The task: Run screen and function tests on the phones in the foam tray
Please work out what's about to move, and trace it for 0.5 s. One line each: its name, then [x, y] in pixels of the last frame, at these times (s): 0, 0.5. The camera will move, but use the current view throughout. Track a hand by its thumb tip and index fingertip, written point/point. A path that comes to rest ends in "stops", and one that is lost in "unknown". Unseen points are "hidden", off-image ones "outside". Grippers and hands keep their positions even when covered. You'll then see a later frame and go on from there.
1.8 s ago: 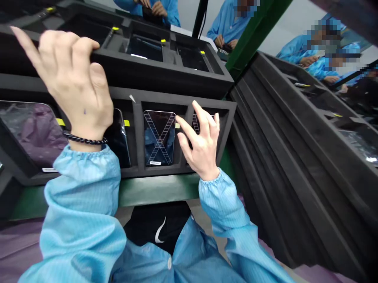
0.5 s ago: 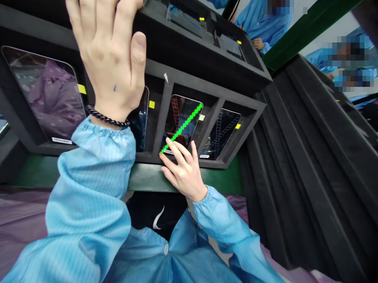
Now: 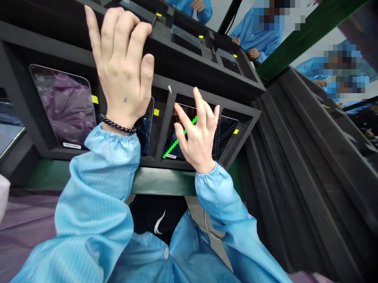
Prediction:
right hand: [176, 123]/[174, 107] [181, 143]/[178, 129]

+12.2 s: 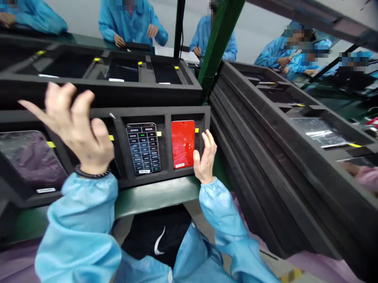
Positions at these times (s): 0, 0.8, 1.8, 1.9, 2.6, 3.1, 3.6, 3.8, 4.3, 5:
left hand: [101, 119]/[91, 95] [126, 177]/[118, 156] [126, 173]/[119, 162] [127, 173]/[120, 163] [129, 178]/[113, 166] [140, 199]/[136, 177] [141, 198]/[136, 177] [140, 198]/[136, 177] [140, 197]/[134, 176] [140, 197]/[133, 176]
right hand: [196, 150]/[204, 132] [201, 150]/[211, 136] [194, 158]/[208, 141] [194, 158]/[208, 141] [195, 161]/[213, 142] [186, 183]/[182, 168] [180, 184]/[179, 167] [179, 183]/[178, 166] [179, 184]/[180, 167] [181, 183]/[183, 165]

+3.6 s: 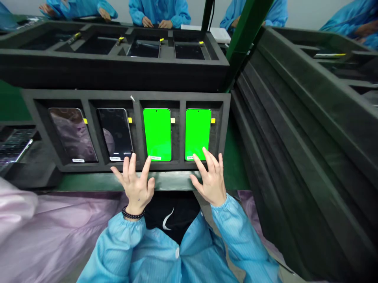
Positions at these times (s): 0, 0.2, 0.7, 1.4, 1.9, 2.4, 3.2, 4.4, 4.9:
smartphone with yellow tab: [198, 134] [198, 134] [198, 134] [198, 134] [198, 134] [198, 134] [198, 134] [207, 145] [183, 218]
clear screen film with yellow tab: [198, 134] [198, 134] [198, 134] [198, 134] [198, 134] [198, 134] [198, 134] [207, 145] [183, 218]
left hand: [153, 178]/[150, 158] [153, 178]/[150, 158] [152, 177]/[148, 157] [152, 177]/[148, 157] [151, 177]/[147, 158] [151, 177]/[147, 158] [150, 178]/[144, 159] [146, 175]/[143, 158] [177, 217]/[180, 192]
right hand: [191, 173]/[192, 155] [191, 172]/[191, 154] [191, 172]/[193, 155] [192, 172]/[197, 154] [193, 171]/[197, 154] [193, 170]/[192, 153] [193, 170]/[189, 156] [208, 116]/[214, 125] [196, 172]/[189, 179]

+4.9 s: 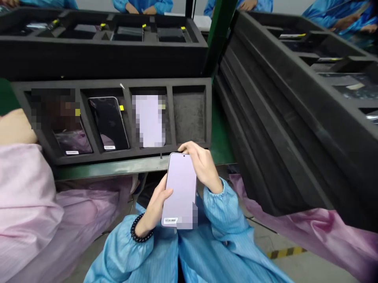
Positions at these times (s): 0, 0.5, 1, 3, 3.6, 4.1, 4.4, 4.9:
smartphone with yellow tab: [180, 189] [179, 202] [184, 218] [185, 210] [186, 209] [183, 203] [180, 201] [178, 198]
clear screen film with yellow tab: [180, 189] [179, 202] [189, 229] [152, 201] [144, 205] [181, 205] [177, 211] [179, 207]
left hand: [174, 185]/[176, 170] [169, 197]/[174, 183] [168, 213]/[176, 193] [174, 201]/[184, 185] unknown
right hand: [187, 144]/[182, 154] [192, 175]/[197, 184] [213, 235]/[210, 225] [193, 159]/[174, 163] [191, 153]/[171, 162] [190, 161]/[182, 169] [198, 237]/[194, 263] [196, 211]/[188, 203]

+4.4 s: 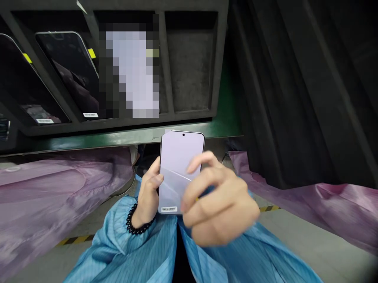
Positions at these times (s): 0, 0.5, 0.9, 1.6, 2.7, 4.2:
smartphone with yellow tab: [180, 173] [178, 170] [184, 128] [188, 74] stops
smartphone with pale yellow tab: [134, 74] [134, 74] [134, 74] [141, 83] [174, 161] [177, 187]
clear screen film with yellow tab: [176, 186] [178, 181] [184, 128] [188, 74] stops
clear screen film with pale yellow tab: [134, 74] [134, 74] [134, 74] [141, 83] [174, 161] [175, 202]
left hand: [166, 169]/[174, 159] [159, 166]/[167, 152] [162, 125]/[172, 119] [124, 44]/[123, 31] [164, 144]/[169, 132] [157, 175]/[163, 152]
right hand: [202, 221]/[195, 240] [200, 188]/[189, 178] [195, 111]/[200, 92] [212, 72]/[217, 42] [197, 123]/[195, 137] [191, 238]/[195, 211]

